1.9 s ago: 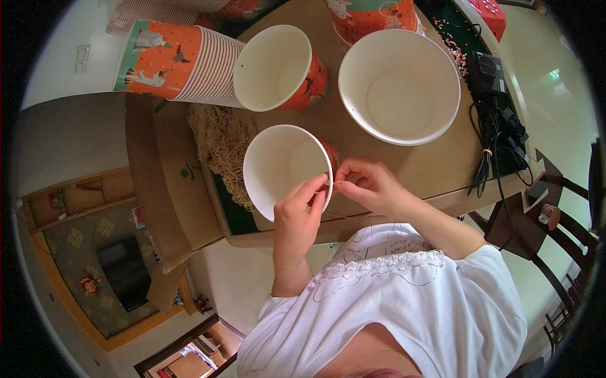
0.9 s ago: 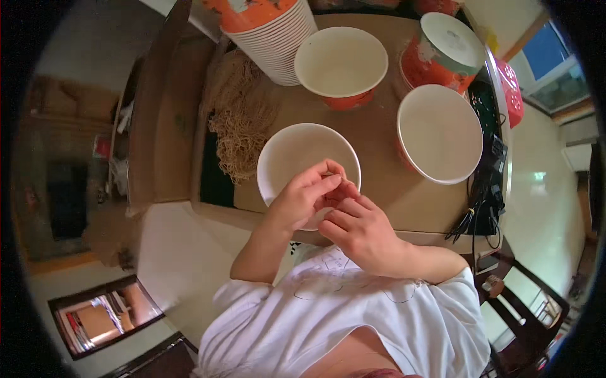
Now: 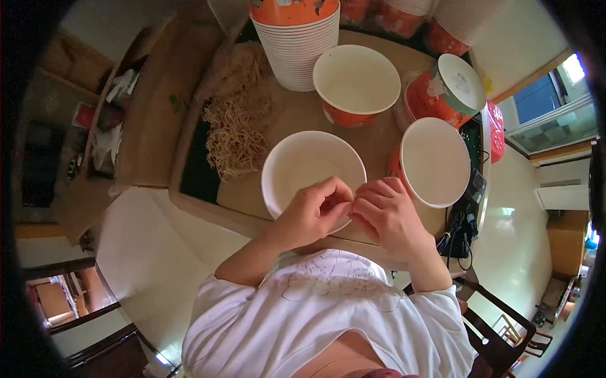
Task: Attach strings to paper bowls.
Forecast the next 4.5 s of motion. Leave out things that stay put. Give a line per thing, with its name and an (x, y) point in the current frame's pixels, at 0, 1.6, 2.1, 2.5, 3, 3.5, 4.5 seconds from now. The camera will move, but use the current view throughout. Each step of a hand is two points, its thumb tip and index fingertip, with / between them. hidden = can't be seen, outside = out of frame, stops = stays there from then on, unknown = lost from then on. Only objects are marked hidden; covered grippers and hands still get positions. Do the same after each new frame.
piece of twine: (351, 203) (354, 198) (354, 203) (349, 195) (342, 193) (337, 193) (323, 190)
left hand: (347, 208)/(344, 203) (336, 208)/(351, 204) (349, 202)/(347, 202) (344, 188)/(348, 197) (334, 197)/(335, 194) (325, 195)/(333, 188) (315, 192)/(317, 186)
right hand: (357, 215)/(357, 208) (363, 194)/(365, 192) (356, 207)/(361, 199) (349, 206)/(355, 194) (346, 203)/(352, 185) (340, 199)/(344, 196) (331, 200)/(338, 190)

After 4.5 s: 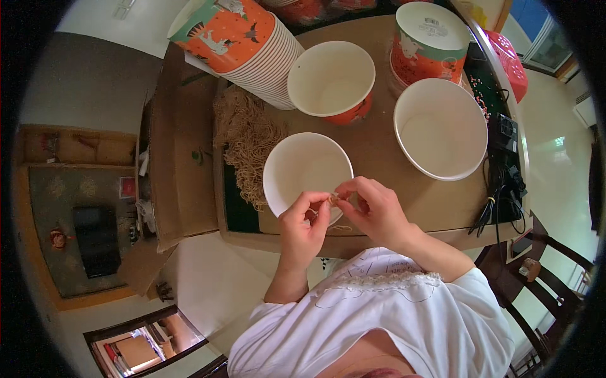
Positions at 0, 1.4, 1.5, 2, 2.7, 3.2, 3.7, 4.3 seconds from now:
orange paper bowl: (308, 177) (308, 177) (308, 177) (308, 177) (308, 177) (308, 177) (308, 200) (345, 193)
piece of twine: (332, 198) (336, 202) (335, 201) (336, 202) (332, 201) (339, 205) (309, 206) (332, 217)
left hand: (327, 202)/(327, 196) (334, 211)/(333, 187) (334, 210)/(335, 191) (329, 206)/(327, 201) (323, 198)/(323, 195) (329, 208)/(328, 203) (274, 201)/(270, 201) (321, 214)/(315, 204)
right hand: (342, 206)/(343, 196) (346, 203)/(347, 200) (345, 204)/(349, 201) (342, 206)/(346, 200) (342, 212)/(345, 209) (349, 208)/(349, 204) (360, 216)/(361, 215) (329, 238)/(333, 235)

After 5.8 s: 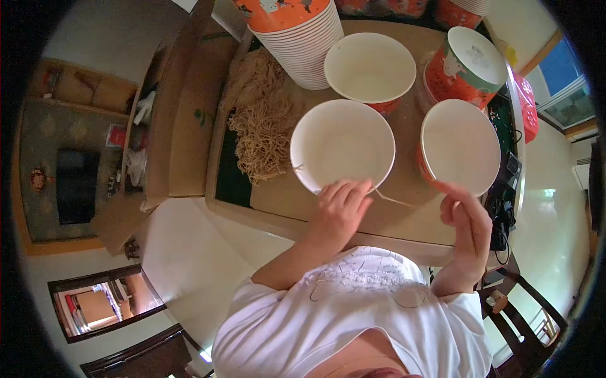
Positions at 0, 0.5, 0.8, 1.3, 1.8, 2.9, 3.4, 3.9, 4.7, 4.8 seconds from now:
orange paper bowl: (343, 148) (339, 156) (330, 154) (328, 159) (331, 158) (339, 160) (341, 161) (336, 162) (347, 166) (347, 166)
piece of twine: (396, 200) (386, 218) (365, 191) (351, 186) (355, 190) (363, 203) (365, 206) (368, 196) (369, 178) (370, 180)
left hand: (367, 198)/(368, 187) (380, 206)/(381, 189) (345, 185)/(344, 178) (338, 191)/(339, 173) (345, 196)/(349, 181) (352, 204)/(362, 182) (356, 207)/(367, 186) (360, 193)/(365, 186) (363, 175)/(364, 177) (364, 175)/(365, 176)
right hand: (455, 206)/(438, 186) (398, 220)/(396, 215) (376, 192)/(378, 190) (360, 190)/(364, 186) (357, 200)/(363, 194) (372, 191)/(371, 196) (374, 196)/(372, 200) (375, 196)/(374, 200) (380, 179)/(379, 173) (381, 182)/(379, 176)

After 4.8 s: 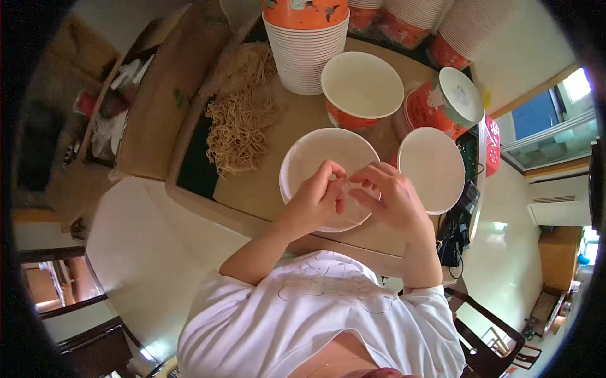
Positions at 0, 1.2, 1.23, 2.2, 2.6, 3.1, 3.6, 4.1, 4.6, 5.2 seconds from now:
piece of twine: (347, 186) (357, 188) (357, 188) (349, 190) (344, 189) (341, 191) (334, 189) (336, 189) (335, 187) (332, 182)
left hand: (342, 180)/(342, 182) (354, 205)/(354, 201) (354, 206)/(354, 201) (344, 193)/(342, 190) (338, 189)/(344, 182) (332, 186)/(331, 181) (328, 186)/(327, 180) (336, 196)/(335, 174) (331, 190)/(332, 184) (322, 183)/(320, 176)
right hand: (358, 189)/(358, 183) (365, 192)/(363, 189) (363, 194)/(362, 190) (356, 197)/(357, 184) (348, 195)/(350, 193) (343, 194)/(348, 189) (339, 194)/(344, 191) stops

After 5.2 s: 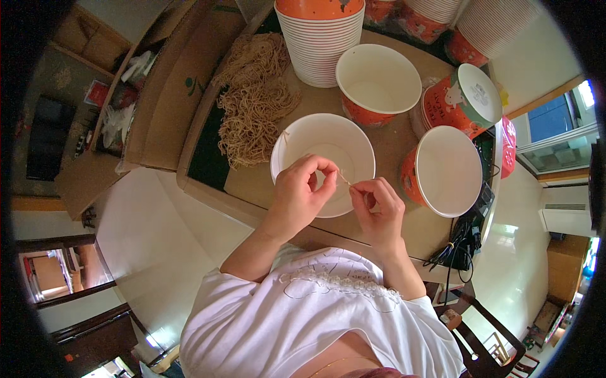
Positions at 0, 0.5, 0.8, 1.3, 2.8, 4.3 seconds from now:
orange paper bowl: (323, 161) (323, 161) (323, 161) (323, 161) (312, 170) (323, 226)
piece of twine: (344, 179) (348, 186) (349, 187) (342, 192) (350, 192) (361, 180)
left hand: (333, 179)/(331, 172) (342, 188)/(342, 183) (345, 189)/(341, 185) (344, 194)/(341, 187) (330, 182)/(332, 165) (287, 190)/(289, 188)
right hand: (353, 192)/(358, 190) (354, 192)/(358, 191) (358, 191)/(359, 192) (354, 199)/(356, 193) (348, 213)/(350, 204) (372, 188)/(374, 185)

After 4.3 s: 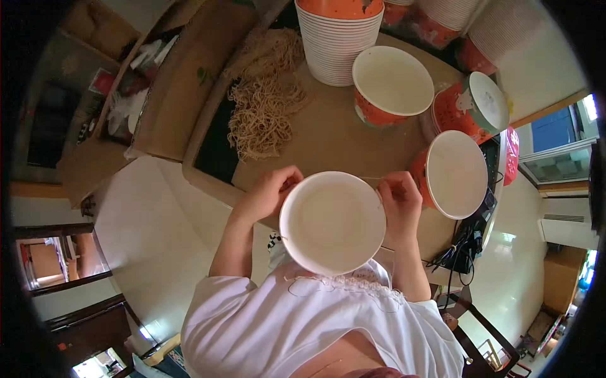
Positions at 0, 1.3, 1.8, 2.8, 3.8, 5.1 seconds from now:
orange paper bowl: (332, 223) (514, 80) (500, 94) (478, 110) stops
orange paper bowl: (453, 175) (453, 175) (453, 175) (401, 186) stops
piece of twine: hidden hidden hidden hidden (220, 83) (335, 183)
left hand: (296, 185)/(298, 183) (489, 39)/(493, 36) (472, 65)/(477, 60) (364, 160)/(366, 136) (183, 53)/(186, 52) (328, 255)/(320, 251)
right hand: (381, 187)/(384, 184) (542, 118)/(546, 89) (525, 124)/(528, 96) (516, 179)/(522, 169) (519, 362)/(515, 360) (416, 205)/(396, 214)

